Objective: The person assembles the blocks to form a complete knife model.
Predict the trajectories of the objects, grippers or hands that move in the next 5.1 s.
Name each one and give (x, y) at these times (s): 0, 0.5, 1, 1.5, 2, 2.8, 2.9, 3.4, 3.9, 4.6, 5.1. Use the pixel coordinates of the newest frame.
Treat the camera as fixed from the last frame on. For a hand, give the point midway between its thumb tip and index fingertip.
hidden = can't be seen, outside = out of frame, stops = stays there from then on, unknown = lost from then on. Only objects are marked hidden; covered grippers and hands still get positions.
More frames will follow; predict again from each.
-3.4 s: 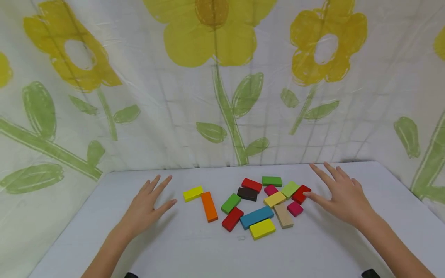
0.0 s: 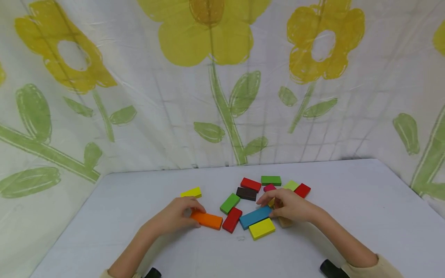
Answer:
long orange block: (207, 219) (214, 233) (217, 220) (217, 212) stops
long blue block: (256, 217) (254, 215) (252, 211) (250, 206) (250, 207) (250, 209) stops
red block: (232, 220) (230, 218) (229, 205) (228, 197) stops
green block: (230, 203) (228, 201) (225, 192) (224, 185) stops
left hand: (200, 221) (208, 234) (211, 222) (211, 214) stops
right hand: (260, 211) (258, 209) (256, 209) (255, 206) (254, 208) (254, 209) (254, 209) (253, 210) (252, 207) (222, 184) (204, 186)

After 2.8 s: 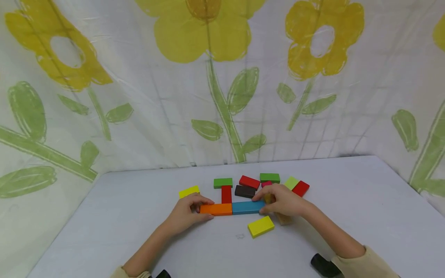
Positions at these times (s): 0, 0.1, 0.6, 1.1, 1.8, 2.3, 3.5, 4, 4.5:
bright yellow block: (189, 192) (189, 192) (189, 192) (189, 192) (189, 192) (189, 192) (194, 187) (196, 185) (201, 181)
right hand: (252, 207) (252, 207) (251, 208) (251, 205) (220, 182) (202, 184) (197, 185) (194, 185) (199, 180)

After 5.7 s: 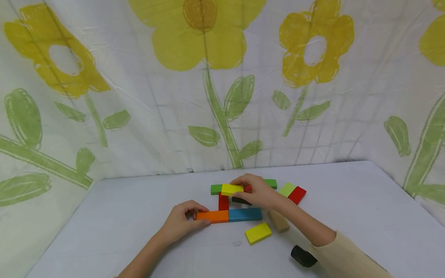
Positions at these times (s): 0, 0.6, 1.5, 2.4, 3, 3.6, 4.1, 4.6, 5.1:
bright yellow block: (232, 190) (246, 204) (260, 220) (276, 212) (272, 206) (272, 210) stops
right hand: (230, 191) (243, 204) (256, 220) (272, 215) (268, 208) (268, 212) (267, 212) (267, 212) (273, 208)

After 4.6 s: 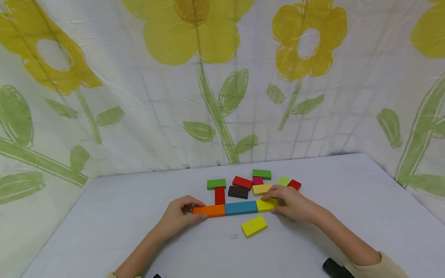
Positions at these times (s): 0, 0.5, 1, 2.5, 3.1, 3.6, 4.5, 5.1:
natural wood block: (289, 215) (289, 215) (289, 207) (292, 205) (289, 202) stops
small magenta block: hidden hidden (299, 202) (308, 206) stops
right hand: (262, 206) (268, 202) (280, 209) (289, 206) (286, 203) (286, 204) (285, 204) (292, 203)

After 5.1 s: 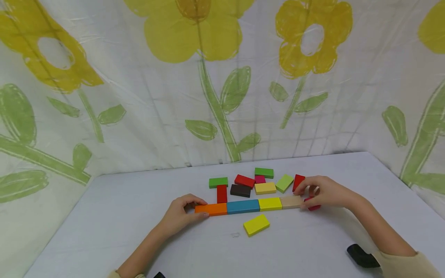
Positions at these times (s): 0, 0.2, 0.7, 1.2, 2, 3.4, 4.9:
red block: (299, 183) (299, 183) (299, 183) (299, 183) (300, 185) (315, 192) (313, 200)
small magenta block: (313, 204) (312, 203) (315, 191) (334, 203) stops
right hand: (295, 202) (301, 204) (308, 193) (303, 185) (297, 191) (307, 196) (306, 200)

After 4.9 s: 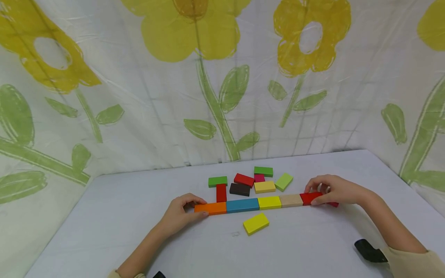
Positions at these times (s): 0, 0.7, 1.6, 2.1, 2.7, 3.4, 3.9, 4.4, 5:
right hand: (306, 199) (305, 199) (305, 195) (297, 190) (276, 190) (255, 210) (255, 221) (254, 223) (251, 221)

